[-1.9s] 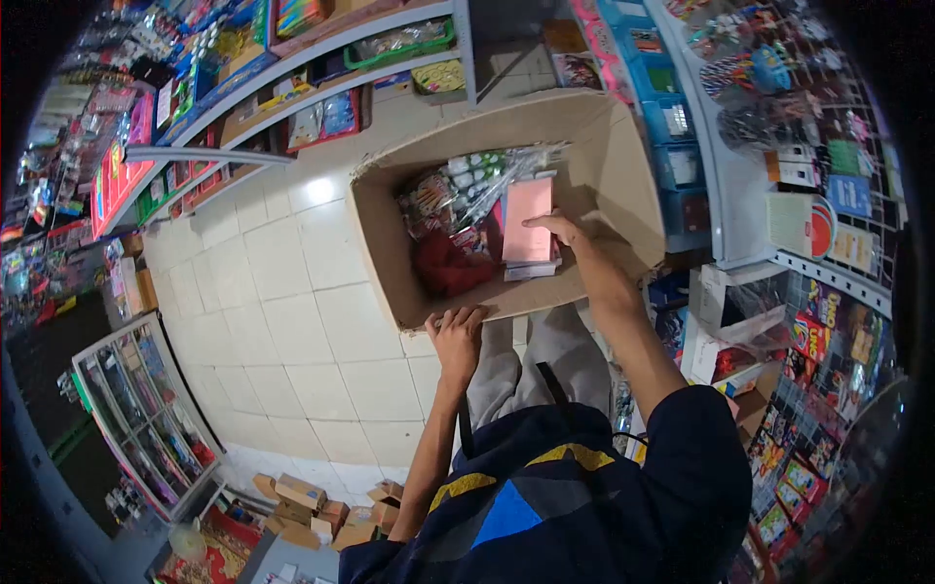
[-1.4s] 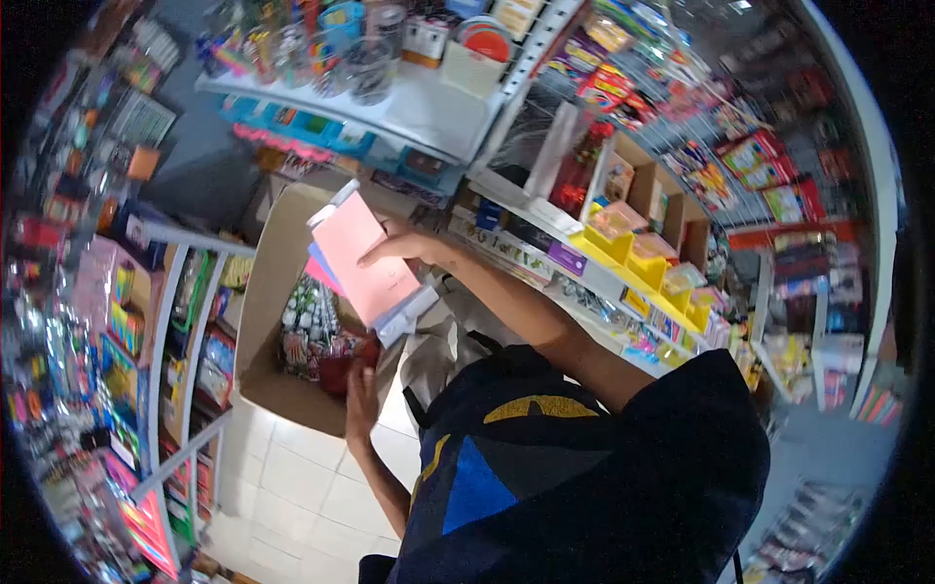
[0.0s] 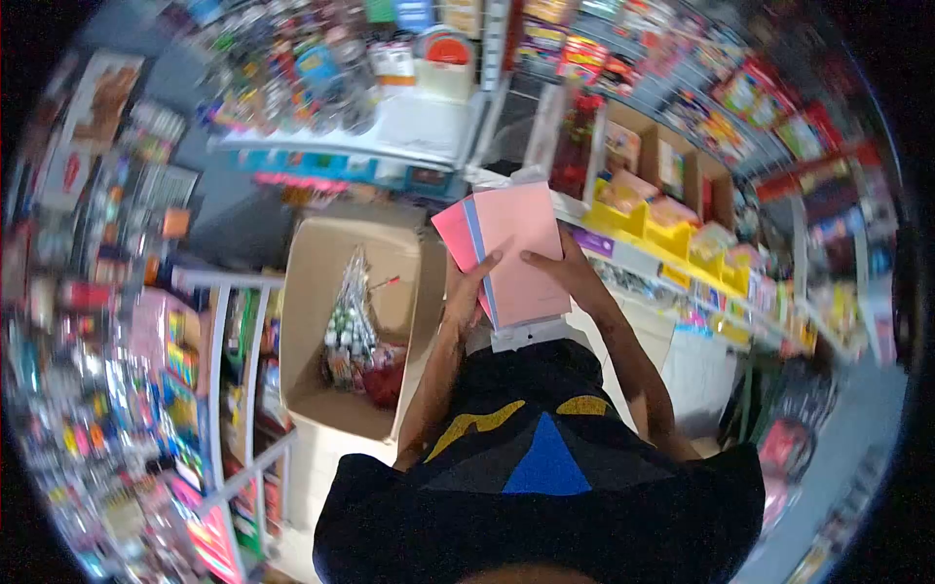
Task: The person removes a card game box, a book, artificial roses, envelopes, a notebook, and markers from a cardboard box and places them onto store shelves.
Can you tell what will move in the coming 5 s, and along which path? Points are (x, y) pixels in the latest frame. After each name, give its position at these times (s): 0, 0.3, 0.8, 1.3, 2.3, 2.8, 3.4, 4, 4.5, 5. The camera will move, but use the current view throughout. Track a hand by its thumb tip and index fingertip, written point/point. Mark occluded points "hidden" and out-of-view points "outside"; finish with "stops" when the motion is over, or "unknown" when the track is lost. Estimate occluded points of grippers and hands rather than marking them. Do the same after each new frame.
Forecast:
peach notebook: (522, 253) (407, 330) (487, 511) (421, 513) (334, 505) (375, 496) (349, 479) (364, 471) (369, 476) (371, 462)
lavender blue notebook: (479, 251) (368, 372) (492, 553) (430, 555) (367, 544) (389, 554) (401, 504) (422, 490) (420, 499) (425, 484)
hot pink notebook: (456, 237) (347, 379) (496, 561) (433, 570) (376, 557) (392, 569) (377, 542) (394, 534) (406, 531) (391, 527)
red cloth: (384, 383) (384, 383) (387, 386) (343, 410) (374, 501) (373, 440) (376, 435) (358, 457) (394, 460) (408, 410)
left hand: (497, 254)/(477, 232) (389, 371)/(372, 360) (491, 541)/(482, 529) (425, 549)/(426, 555) (378, 536)/(370, 546) (390, 543)/(380, 546) (377, 527)/(362, 524) (382, 518)/(371, 516) (395, 520)/(386, 518) (386, 514)/(371, 509)
right hand: (526, 252)/(532, 224) (429, 265)/(427, 265) (380, 392)/(368, 380) (324, 401)/(321, 402) (391, 510)/(373, 521) (362, 474)/(341, 462) (411, 486)/(377, 510) (346, 482)/(320, 474) (416, 471)/(391, 476) (377, 436)/(373, 427)

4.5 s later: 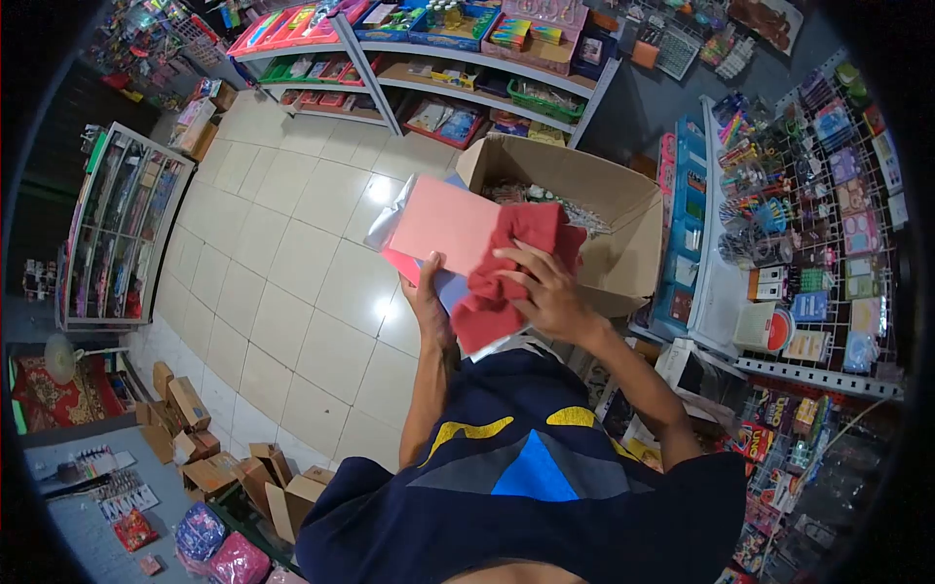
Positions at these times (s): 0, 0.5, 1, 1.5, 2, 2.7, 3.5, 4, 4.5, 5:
peach notebook: (456, 226) (482, 233) (618, 240) (709, 416) (685, 545) (633, 561) (628, 553) stops
lavender blue notebook: (451, 288) (478, 297) (483, 273) (584, 445) (602, 518) (604, 486) (623, 507) (624, 462) (626, 370) (614, 384)
hot pink notebook: (403, 264) (414, 248) (448, 214) (628, 415) (624, 512) (645, 460) (672, 465) (675, 405) (619, 316) (623, 316)
red cloth: (511, 267) (563, 288) (627, 330) (644, 467) (642, 519) (653, 482) (672, 471) (726, 438) (600, 428) (586, 468)
left hand: (432, 256)/(415, 241) (448, 248)/(432, 226) (461, 263)/(471, 254) (582, 437)/(609, 435) (598, 513)/(622, 514) (608, 480)/(626, 471) (629, 498)/(661, 470) (669, 437)/(672, 421) (620, 347)/(626, 339) (614, 357)/(619, 344)
right hand: (510, 293)/(506, 265) (554, 257)/(548, 250) (660, 304)/(653, 290) (652, 460)/(658, 449) (654, 543)/(659, 532) (627, 563)/(626, 561) (628, 494)/(662, 486) (670, 458)/(689, 454) (617, 470)/(621, 458) (608, 435)/(620, 421)

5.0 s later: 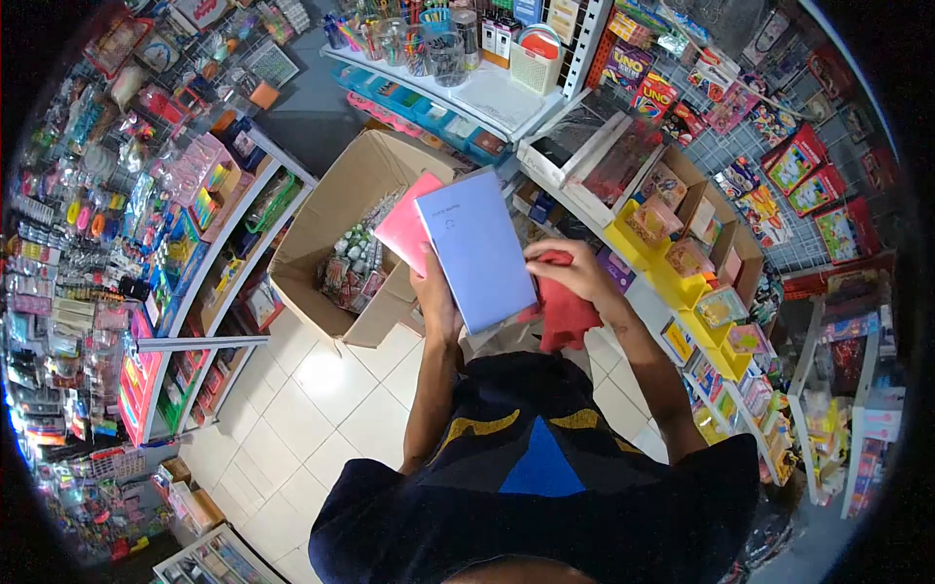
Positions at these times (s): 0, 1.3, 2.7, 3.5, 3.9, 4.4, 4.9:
lavender blue notebook: (476, 251) (500, 234) (580, 290) (752, 264) (744, 233) (735, 265) (739, 263)
hot pink notebook: (405, 225) (445, 242) (534, 237) (538, 267) (549, 280) (557, 278) (616, 252)
red cloth: (564, 307) (530, 319) hidden hidden hidden hidden hidden
left hand: (440, 245)/(439, 234) (477, 253)/(471, 238) (550, 259)/(547, 253) (528, 254)/(523, 249) (541, 269)/(530, 265) (550, 267)/(544, 265) (601, 231)/(605, 231)
right hand: (530, 272)/(527, 253) (490, 294)/(490, 268) (598, 298)/(599, 280) (755, 252)/(761, 252) (743, 237)/(746, 239) (736, 256)/(738, 260) (639, 254)/(622, 236)

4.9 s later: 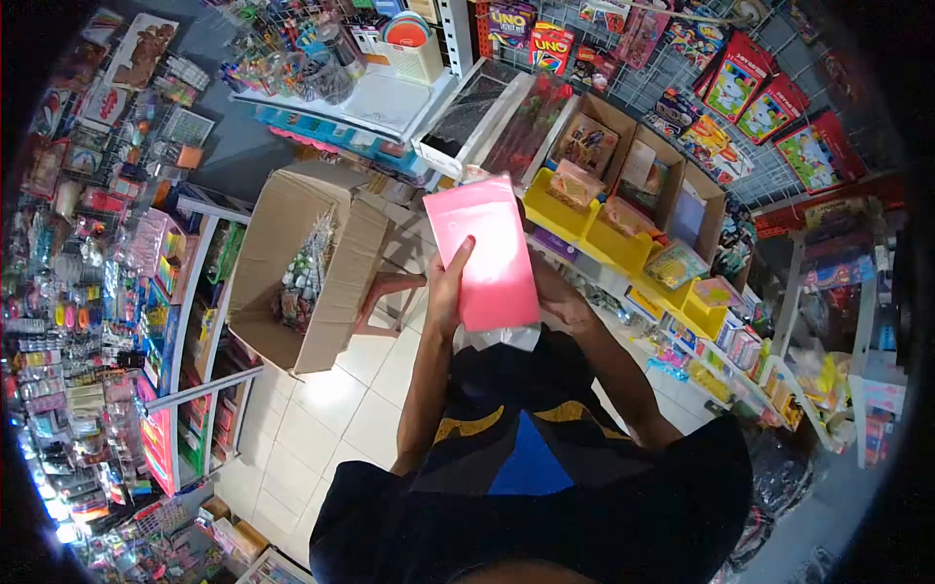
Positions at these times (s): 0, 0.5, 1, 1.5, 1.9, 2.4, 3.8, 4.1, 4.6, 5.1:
hot pink notebook: (484, 255) (436, 249) (380, 222) (379, 252) (389, 300) (470, 270) (701, 210) (688, 216) (688, 216) hidden
red cloth: hidden (543, 210) (444, 283) (457, 268) (426, 197) (445, 231) (439, 286) (445, 297) (453, 315) (402, 297)
left hand: (456, 239)/(469, 235) (405, 234)/(420, 225) (339, 246)/(364, 224) (357, 259)/(394, 239) (370, 294)/(404, 281) (428, 236)/(454, 238) (444, 257)/(444, 278) (449, 264)/(452, 287) (419, 301)/(413, 314) (323, 330)/(318, 320)
right hand: (517, 249)/(505, 227) (521, 232)/(524, 198) (427, 308)/(413, 278) (418, 288)/(424, 247) (406, 219)/(408, 185) (477, 241)/(474, 224) (714, 227)/(714, 222) (711, 234)/(701, 221) (614, 191)/(617, 190) (334, 332)/(327, 297)

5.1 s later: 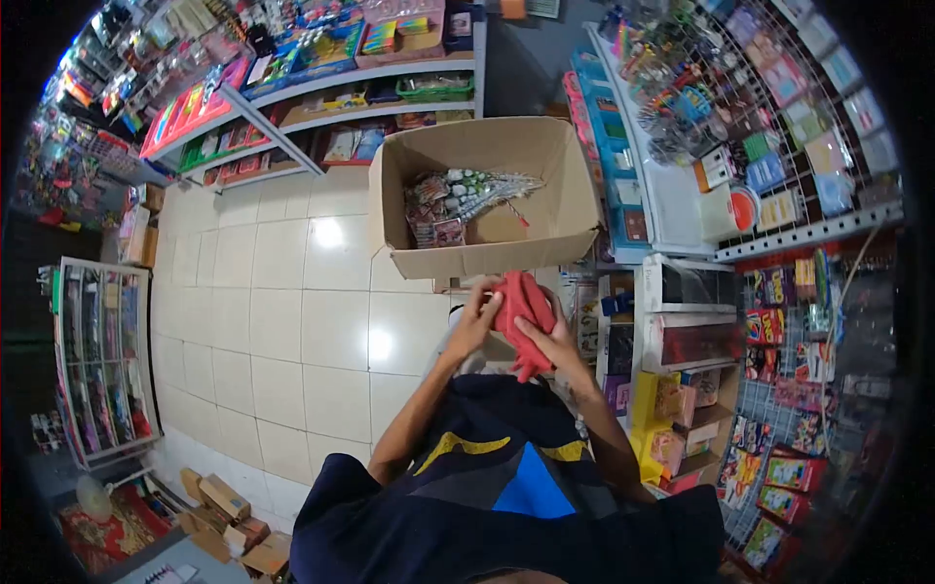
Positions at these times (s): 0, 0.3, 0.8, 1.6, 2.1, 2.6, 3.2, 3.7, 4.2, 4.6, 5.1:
red cloth: (524, 318) (547, 237) (523, 223) (523, 223) (523, 223) (523, 223) (523, 223) (523, 223) (523, 223) (523, 223) hidden
striped pencil with red topper: (517, 213) (517, 213) (517, 213) (506, 216) (495, 162) (681, 86) hidden hidden hidden hidden hidden
pack of markers: (447, 234) (447, 234) (447, 234) (447, 234) (447, 234) (447, 234) (447, 234) (447, 234) (442, 239) (438, 214) (524, 223)
left hand: (498, 298)/(499, 281) (407, 259)/(405, 255) (396, 245)/(372, 241) (411, 239)/(396, 235) (412, 239)/(399, 238) (411, 240)/(397, 238) (414, 234)/(404, 232) (411, 236)/(397, 230) (409, 233)/(398, 230) (413, 235)/(399, 228) (501, 245)/(498, 230)
right hand: (519, 322)/(536, 288) (530, 239)/(552, 199) (580, 222)/(587, 201) (512, 220)/(511, 219) (509, 169)/(506, 163) (696, 88)/(694, 91) (643, 67)/(658, 66) (454, 230)/(449, 216) (456, 238)/(451, 228) (450, 210)/(451, 208) (555, 236)/(554, 228)

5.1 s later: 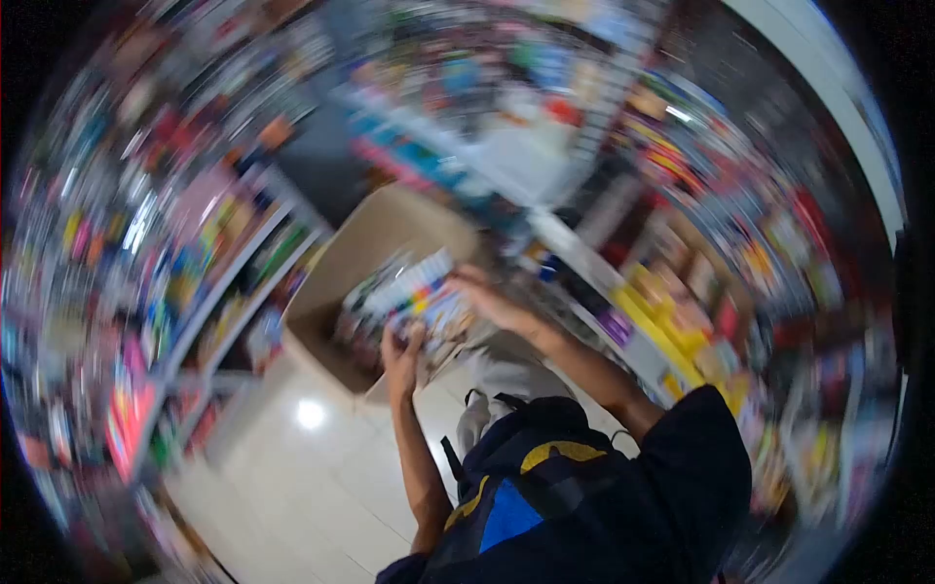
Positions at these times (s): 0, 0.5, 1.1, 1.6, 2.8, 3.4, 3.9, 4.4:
pack of markers: (421, 299) (650, 388) (785, 350) (795, 340) (794, 339) (796, 340) (787, 309) (792, 310)
left hand: (421, 329)/(410, 320) (645, 392)/(645, 382) (620, 363)/(609, 359) (593, 403)/(582, 396) (594, 406)/(580, 402) (591, 410)/(575, 407) (572, 423)/(564, 417) (562, 433)/(558, 431)
right hand: (449, 287)/(444, 281) (663, 398)/(686, 373) (790, 354)/(801, 348) (800, 343)/(810, 342) (801, 343)/(809, 340) (802, 342)/(810, 338) (793, 311)/(803, 309) (783, 325)/(789, 322)

